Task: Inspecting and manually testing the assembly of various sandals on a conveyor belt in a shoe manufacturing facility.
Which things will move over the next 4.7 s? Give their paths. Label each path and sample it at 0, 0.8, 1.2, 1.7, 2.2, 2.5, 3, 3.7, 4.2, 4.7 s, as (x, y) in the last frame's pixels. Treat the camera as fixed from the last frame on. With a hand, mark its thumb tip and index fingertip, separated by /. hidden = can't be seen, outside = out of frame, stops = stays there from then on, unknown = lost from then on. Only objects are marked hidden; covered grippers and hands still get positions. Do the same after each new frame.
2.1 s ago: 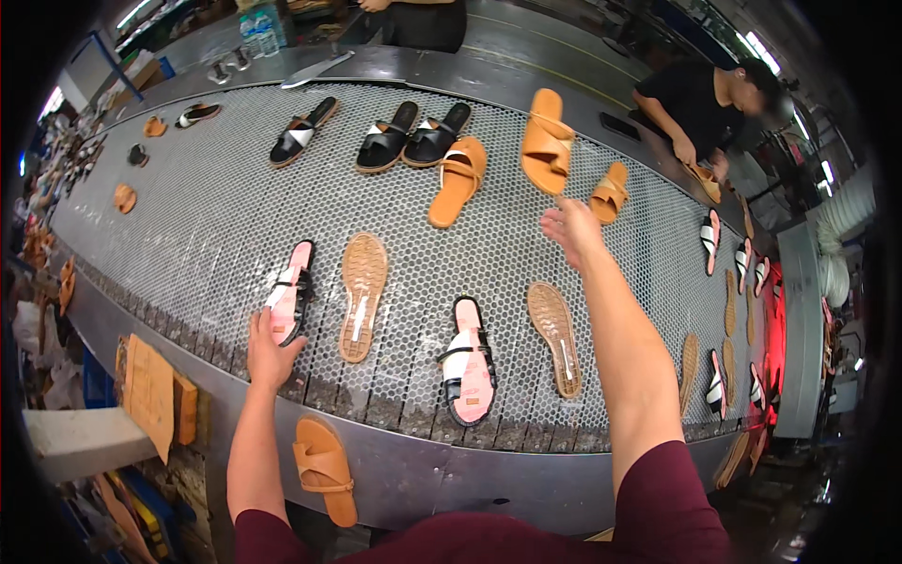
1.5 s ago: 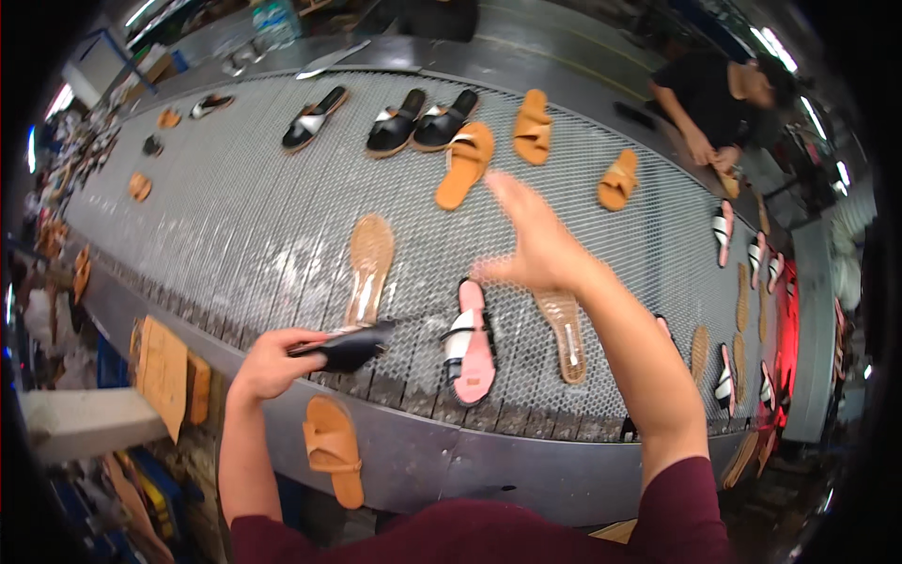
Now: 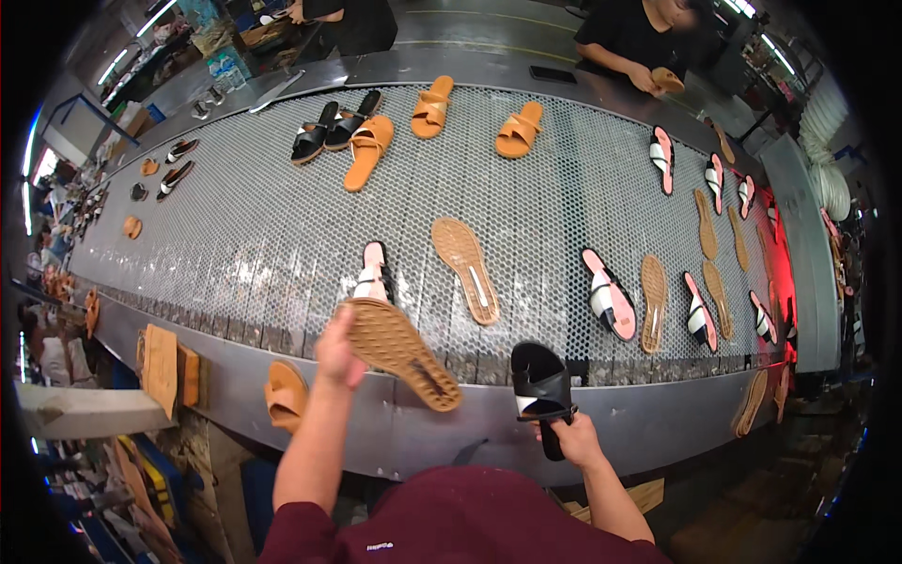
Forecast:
black and white sandal upper: (543, 392) (525, 376) (529, 376) (530, 380) (522, 396) (527, 407) (569, 408) (604, 407) (608, 409) (620, 409)
tan rubber sole: (399, 352) (491, 339) (496, 342) (496, 351) (490, 369) (520, 397) (566, 407) (598, 412) (603, 414) (611, 406)
left hand: (345, 305)/(367, 298) (493, 356)/(486, 328) (494, 352)/(492, 333) (492, 359)/(487, 343) (487, 374)/(481, 372) (461, 390)/(451, 375) (535, 433)/(548, 397) (556, 436)/(571, 397) (560, 438)/(577, 399) (566, 438)/(582, 401)
right hand: (549, 417)/(540, 418) (516, 406)/(510, 416) (519, 406)/(515, 415) (520, 407)/(516, 415) (519, 414)/(516, 417) (541, 410)/(538, 418) (554, 428)/(566, 396) (579, 439)/(580, 394) (581, 438)/(580, 397) (586, 414)/(588, 397)

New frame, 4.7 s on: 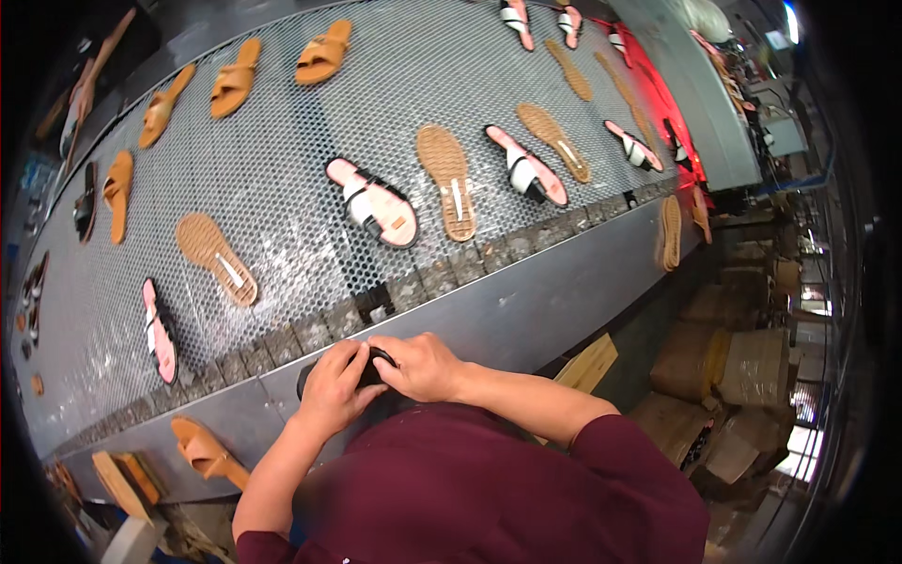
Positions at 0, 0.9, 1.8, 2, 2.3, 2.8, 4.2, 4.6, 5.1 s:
black and white sandal upper: (365, 369) (384, 325) (353, 294) (360, 289) (400, 186) (418, 27) (418, 27) (418, 27) hidden
tan rubber sole: (390, 348) (384, 324) (353, 293) (360, 289) (400, 186) (419, 30) (419, 30) hidden hidden
black and white sandal upper: (159, 330) (159, 330) (159, 330) (159, 330) (159, 330) (170, 329) (492, 299) (460, 298) (451, 301)
tan rubber sole: (216, 258) (216, 258) (216, 258) (216, 258) (216, 258) (216, 258) (347, 298) (400, 284) (417, 257)
left hand: (379, 392)/(367, 347) (344, 316)/(366, 316) (367, 349)/(368, 345) (374, 344)/(375, 337) (247, 347)/(198, 338) (153, 360)/(147, 339) (276, 269)/(289, 253) (394, 272)/(393, 244) (433, 272)/(419, 245)
right hand: (377, 363)/(371, 340) (380, 312)/(372, 315) (388, 353)/(377, 350) (394, 346)/(382, 341) (429, 233)/(428, 232) (361, 181)/(369, 120) (508, 313)/(504, 317) (482, 314)/(472, 318) (469, 317)/(463, 322)

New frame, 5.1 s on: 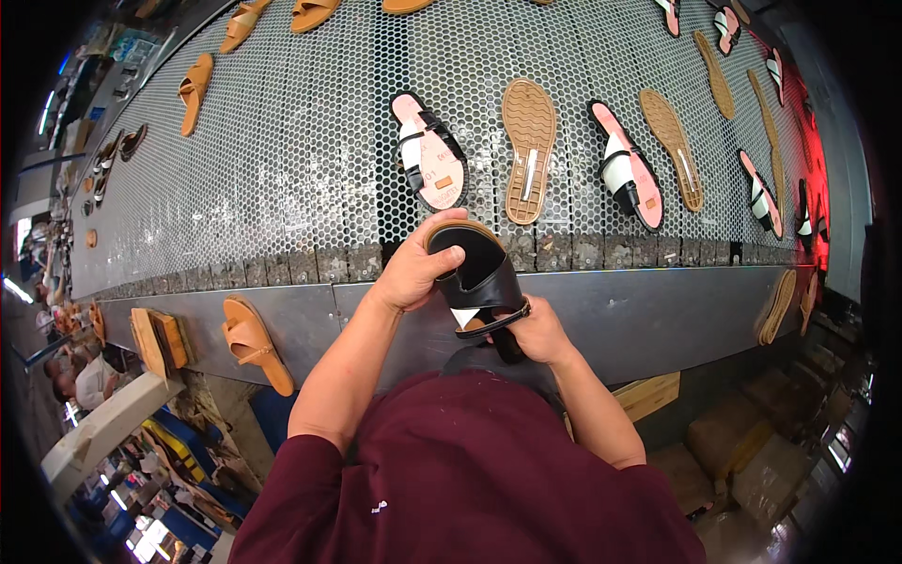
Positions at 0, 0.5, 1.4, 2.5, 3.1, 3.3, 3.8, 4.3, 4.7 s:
black and white sandal upper: (479, 286) (483, 289) (466, 306) (519, 311) (528, 315) (530, 313) (527, 314) (547, 290) (571, 273)
tan rubber sole: (462, 226) (471, 232) (467, 272) (555, 307) (564, 316) (567, 309) (541, 302) (549, 290) (572, 273)
left hand: (463, 249)/(466, 214) (466, 246)/(471, 224) (451, 273)/(447, 264) (533, 340)/(552, 291) (540, 343)/(562, 293) (544, 345)/(566, 294) (563, 310)/(551, 276) (582, 263)/(573, 273) (569, 329)/(570, 308)
right hand: (494, 310)/(487, 312) (498, 311)/(492, 314) (510, 321)/(512, 319) (561, 341)/(564, 290) (567, 345)/(574, 288) (570, 329)/(577, 292) (607, 293)/(604, 273) (590, 274)/(575, 265) (616, 244)/(602, 236)

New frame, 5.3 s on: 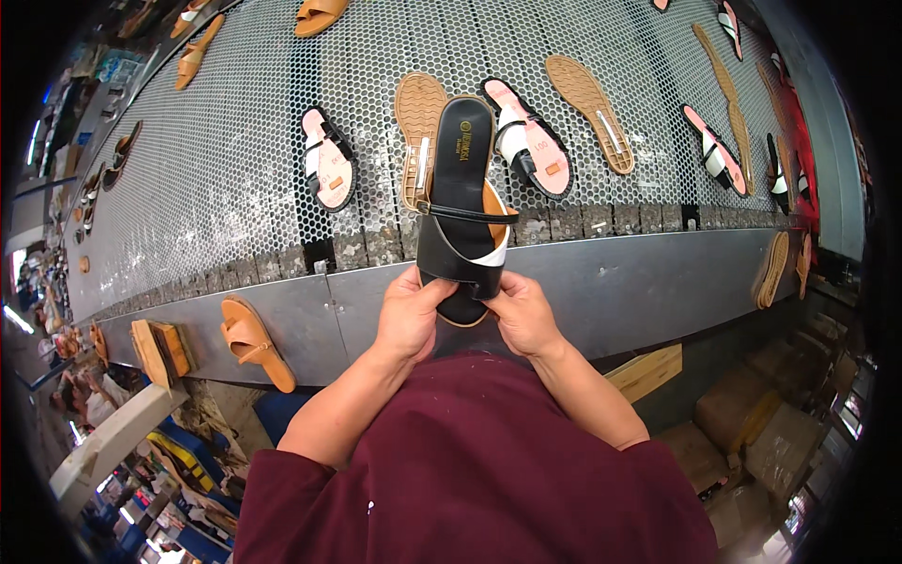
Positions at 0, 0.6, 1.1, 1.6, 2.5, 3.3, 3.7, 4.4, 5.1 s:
black and white sandal upper: (464, 211) (505, 202) outside (611, 11) stops
tan rubber sole: (464, 211) (505, 202) (591, 1) (610, 19) stops
black and white sandal upper: (327, 158) (327, 158) (314, 145) (514, 258) (574, 253) (517, 245) (520, 249) (515, 261) (524, 276)
tan rubber sole: (417, 138) (417, 138) (417, 138) (417, 138) (469, 227) (500, 189) (497, 196) (485, 217) (531, 256)
left hand: (452, 276)/(456, 263) (464, 270)/(451, 245) (313, 190)/(312, 166) (438, 120)/(416, 102) (427, 170)/(446, 164) (502, 202)/(499, 178) (502, 204)/(502, 185) (497, 227)/(489, 212) (485, 240)/(479, 239)
right hand: (477, 286)/(466, 280) (524, 261)/(517, 242) (576, 41)/(600, 35) (543, 293)/(529, 273) (582, 274)/(573, 282) (530, 270)/(522, 275) (531, 271)/(524, 277) (530, 278)/(528, 285) (577, 276)/(574, 286)

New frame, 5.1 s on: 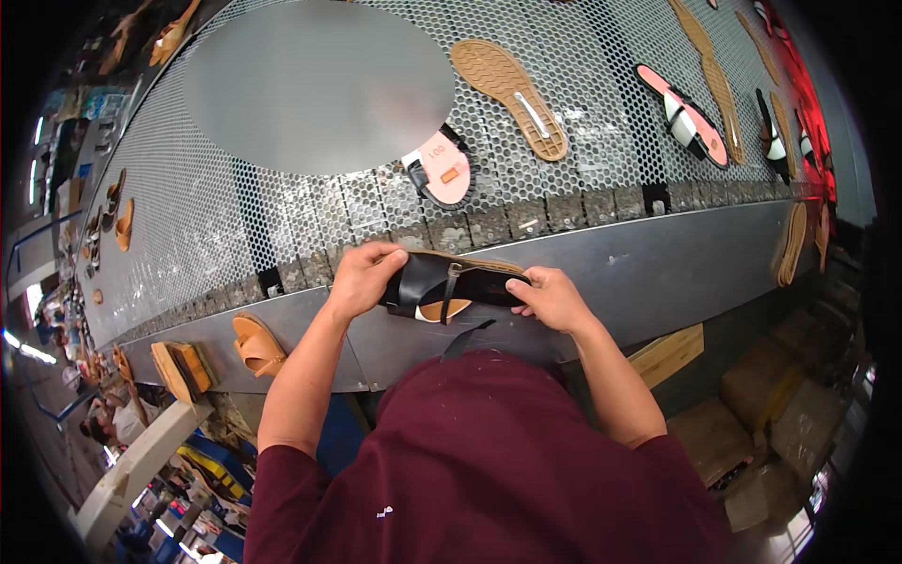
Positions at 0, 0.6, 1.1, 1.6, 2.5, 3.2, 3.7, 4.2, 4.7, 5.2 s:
black and white sandal upper: (448, 288) (493, 287) (500, 286) (510, 287) (518, 268) (556, 245) (523, 214) (540, 208) (564, 197) outside
tan rubber sole: (468, 262) (527, 274) (546, 284) (552, 284) (527, 268) (563, 245) (529, 214) (544, 207) (566, 196) outside
black and white sandal upper: (437, 164) (437, 164) (437, 164) (437, 164) (437, 164) (437, 164) (437, 164) (437, 164) (437, 164) (416, 116)
left hand: (402, 255)/(402, 253) (499, 310)/(513, 262) (511, 319)/(521, 260) (519, 315)/(531, 259) (552, 234)/(547, 234) (538, 298)/(541, 272) (540, 260)/(547, 249) (541, 266)/(549, 254) (567, 256)/(560, 241) (440, 180)/(436, 153)
right hand: (509, 282)/(512, 292) (529, 302)/(537, 260) (537, 314)/(535, 254) (537, 310)/(544, 252) (573, 244)/(560, 225) (603, 206)/(586, 202) (559, 283)/(545, 276) (577, 282)/(564, 280) (593, 262)/(580, 251) (634, 29)/(645, 31)

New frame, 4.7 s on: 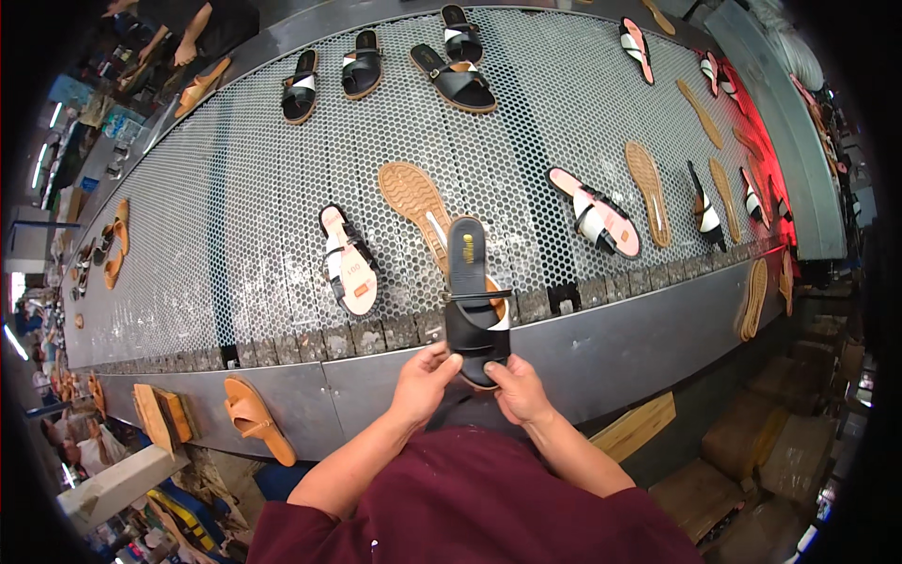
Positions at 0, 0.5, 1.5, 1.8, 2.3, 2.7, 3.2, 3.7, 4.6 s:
black and white sandal upper: (475, 302) (540, 69) (540, 69) (540, 69) (540, 69) hidden hidden hidden hidden
tan rubber sole: (475, 302) (539, 77) (539, 77) (539, 77) (539, 77) hidden hidden hidden hidden
black and white sandal upper: (348, 259) (337, 236) (570, 340) (580, 322) (518, 334) (515, 326) (522, 327) (520, 331) (529, 350)
tan rubber sole: (417, 210) (417, 210) (419, 226) (428, 238) (469, 294) (494, 276) (498, 281) (501, 290) (528, 329)
left hand: (460, 359)/(459, 344) (354, 293)/(351, 272) (403, 187)/(372, 173) (378, 187)/(391, 184) (459, 282)/(468, 261) (492, 295)/(487, 267) (494, 289)/(497, 274) (510, 307)/(500, 288) (486, 318)/(482, 321)
right hand: (487, 362)/(476, 353) (543, 133)/(563, 129) (572, 368)/(563, 364) (580, 353)/(573, 353) (528, 357)/(522, 364) (519, 355)/(514, 361) (524, 354)/(520, 362) (521, 354)/(516, 360) (556, 357)/(554, 360)

